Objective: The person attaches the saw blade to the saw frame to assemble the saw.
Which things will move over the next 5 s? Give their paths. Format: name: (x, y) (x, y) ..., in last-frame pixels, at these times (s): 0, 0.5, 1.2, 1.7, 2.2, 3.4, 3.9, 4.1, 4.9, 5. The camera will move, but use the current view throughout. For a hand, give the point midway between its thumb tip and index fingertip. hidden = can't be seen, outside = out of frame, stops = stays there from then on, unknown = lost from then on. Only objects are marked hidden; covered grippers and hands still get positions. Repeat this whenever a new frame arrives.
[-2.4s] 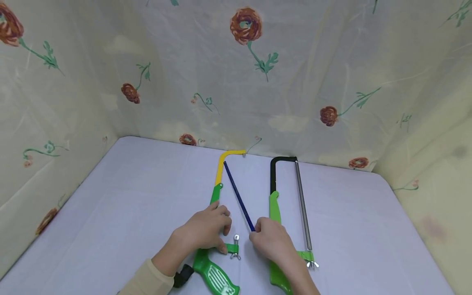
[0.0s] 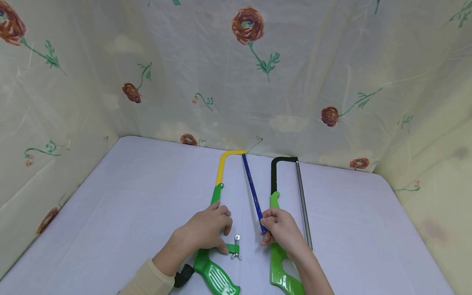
blue saw blade: (254, 193) (255, 193) (253, 193) (247, 194) (246, 194) (241, 195) stops
right hand: (268, 214) (268, 213) (263, 213) (256, 218) (255, 220) (249, 220) stops

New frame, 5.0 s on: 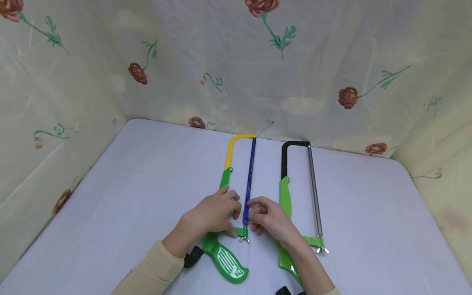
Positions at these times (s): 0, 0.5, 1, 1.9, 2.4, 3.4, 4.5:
right hand: (256, 205) (256, 207) (256, 207) (256, 214) (257, 233) (254, 238) (260, 237)

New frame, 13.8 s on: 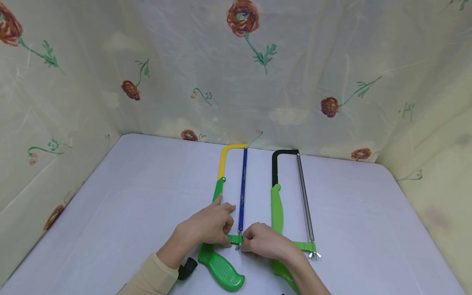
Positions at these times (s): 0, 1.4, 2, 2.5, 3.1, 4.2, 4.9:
right hand: (252, 243) (247, 241) (249, 237) (249, 235) (245, 236) (249, 237) (249, 238)

